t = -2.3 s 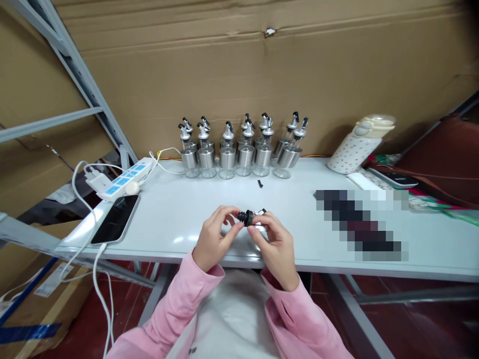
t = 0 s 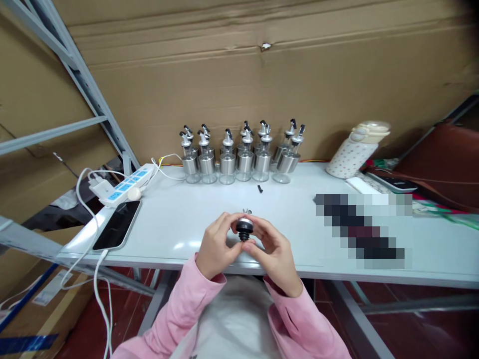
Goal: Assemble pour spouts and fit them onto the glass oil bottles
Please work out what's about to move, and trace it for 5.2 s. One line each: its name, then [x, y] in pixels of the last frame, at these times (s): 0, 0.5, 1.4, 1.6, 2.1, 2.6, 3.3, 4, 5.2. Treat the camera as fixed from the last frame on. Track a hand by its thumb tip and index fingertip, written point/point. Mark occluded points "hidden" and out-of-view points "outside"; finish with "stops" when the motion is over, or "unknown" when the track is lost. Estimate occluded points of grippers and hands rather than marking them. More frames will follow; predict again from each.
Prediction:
black ribbed stopper: [244, 231] [245, 238] [245, 229] [247, 230] [247, 232] [247, 239] [251, 228] [233, 226] hidden
silver pour spout: [245, 218] [244, 225] [245, 221] [247, 221] [247, 223] [246, 228] [248, 219] [234, 214] [234, 218]
left hand: [251, 238]/[245, 218] [253, 246]/[248, 232] [250, 238]/[248, 220] [244, 236]/[251, 219] [243, 239]/[249, 223] [242, 244]/[250, 231] [251, 236]/[255, 219] [237, 229]/[242, 218] [237, 227]/[241, 224]
right hand: [242, 244]/[245, 217] [243, 247]/[242, 226] [250, 231]/[245, 222] [250, 233]/[247, 222] [248, 238]/[246, 223] [249, 243]/[246, 233] [254, 227]/[257, 221] [265, 187]/[261, 182] [245, 227]/[241, 231]

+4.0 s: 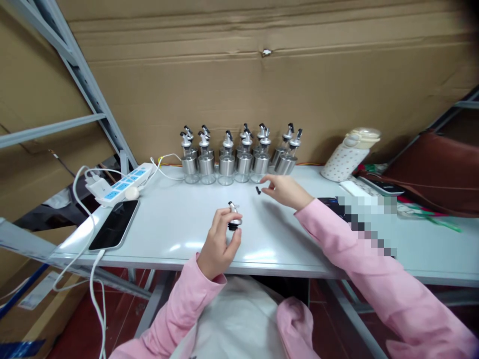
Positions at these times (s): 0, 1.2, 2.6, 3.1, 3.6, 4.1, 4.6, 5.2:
silver pour spout: [234, 214] [233, 218] [243, 232] [241, 235] [241, 237] [241, 239] [241, 240] [246, 240]
small black spout lever: [258, 190] hidden [252, 230] [250, 232] [251, 233] [251, 234] [253, 237] [255, 238]
left hand: [237, 229]/[242, 218] [236, 228]/[240, 224] [253, 238]/[244, 230] [260, 248]/[242, 234] [260, 249]/[241, 236] [258, 245]/[241, 240] [261, 255]/[244, 235] [258, 250]/[251, 239]
right hand: [263, 188]/[260, 184] [244, 227]/[239, 231] [252, 222]/[249, 218] [250, 230]/[244, 220] [249, 234]/[246, 224] [249, 237]/[246, 225] [257, 231]/[247, 231] [260, 230]/[251, 232]

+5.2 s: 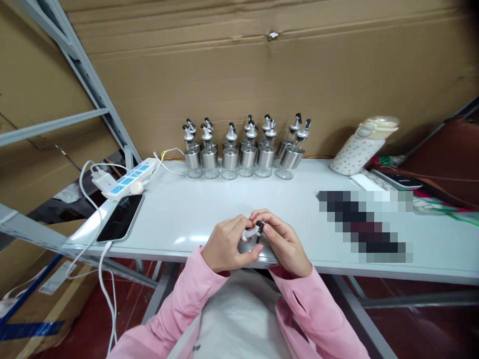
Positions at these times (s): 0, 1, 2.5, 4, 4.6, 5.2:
left hand: [261, 244]/[255, 233] [257, 242]/[253, 234] [271, 252]/[255, 233] [267, 244]/[257, 234] [253, 237]/[254, 237] [263, 243]/[255, 238]
right hand: [264, 224]/[254, 226] [265, 228]/[253, 228] [263, 227]/[254, 229] [263, 224]/[255, 230] [262, 232]/[252, 230] [258, 239]/[254, 235]

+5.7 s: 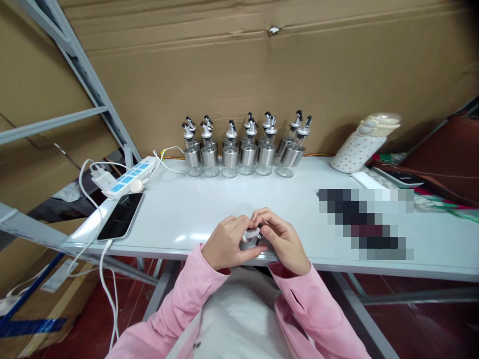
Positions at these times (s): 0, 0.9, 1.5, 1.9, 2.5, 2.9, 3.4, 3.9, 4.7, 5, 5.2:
black ribbed stopper: hidden hidden hidden hidden hidden hidden [274, 164] [258, 179] hidden hidden hidden
silver pour spout: [251, 234] [277, 242] [272, 242] [271, 239] [267, 235] [269, 225] [273, 164] [257, 176] [257, 185] [254, 184] [239, 164]
small black spout lever: [259, 237] hidden hidden hidden hidden hidden hidden hidden hidden hidden [240, 155]
steel-sleeved glass oil bottle: hidden hidden hidden hidden [224, 71] [272, 185] [251, 201] [252, 207] [252, 217] [251, 217] [238, 194]
left hand: [268, 248]/[256, 232] [256, 219]/[257, 209] [219, 126]/[228, 125] [228, 129]/[231, 129] [212, 14]/[212, 15] [282, 169]/[283, 162] [256, 187]/[247, 162] [263, 193]/[247, 169] [273, 204]/[265, 202] [271, 203]/[264, 203] [249, 178]/[245, 166]
right hand: [261, 226]/[255, 230] [271, 216]/[281, 242] [264, 212]/[270, 242] [269, 211]/[271, 235] [269, 211]/[264, 231] [285, 208]/[270, 223] [302, 129]/[281, 159] [263, 144]/[259, 171] [252, 157]/[261, 182] [251, 156]/[255, 183] [233, 171]/[232, 153]

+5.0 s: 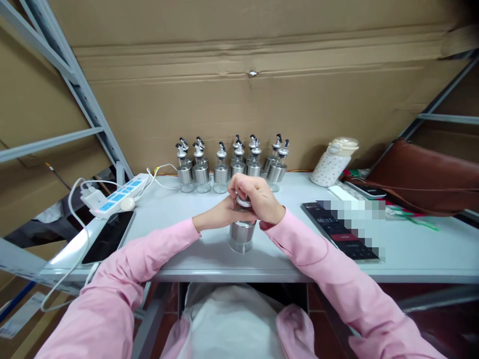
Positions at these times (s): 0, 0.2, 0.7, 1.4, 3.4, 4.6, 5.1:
silver pour spout: [243, 199] [230, 181] [223, 160] [219, 152] stops
small black spout lever: hidden [230, 173] [223, 154] [219, 146] stops
steel-sleeved glass oil bottle: [241, 231] [229, 209] [222, 182] [219, 174] stops
left hand: [259, 217]/[253, 218] [238, 194]/[235, 184] [223, 203]/[219, 179] [224, 206]/[222, 188] [205, 183]/[176, 168] stops
right hand: [238, 177]/[243, 199] [224, 188]/[222, 172] [224, 201]/[222, 175] [222, 200]/[220, 185] unknown

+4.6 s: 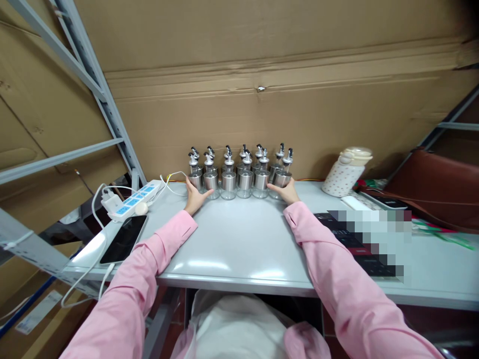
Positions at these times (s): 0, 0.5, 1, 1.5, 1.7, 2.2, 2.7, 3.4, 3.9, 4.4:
steel-sleeved glass oil bottle: [281, 179] [281, 179] [283, 181] [260, 193] [249, 199] [240, 214] [241, 223] [241, 227] stops
left hand: [213, 190]/[187, 175] [214, 190]/[187, 175] [209, 187]/[189, 173] [236, 208]/[228, 188] [242, 213]/[229, 189] [247, 234]/[249, 220] [244, 248]/[252, 232] [242, 249]/[253, 235] [241, 248]/[251, 237] [244, 250]/[252, 239]
right hand: [267, 185]/[283, 173] [267, 185]/[280, 175] [304, 173]/[292, 177] unknown

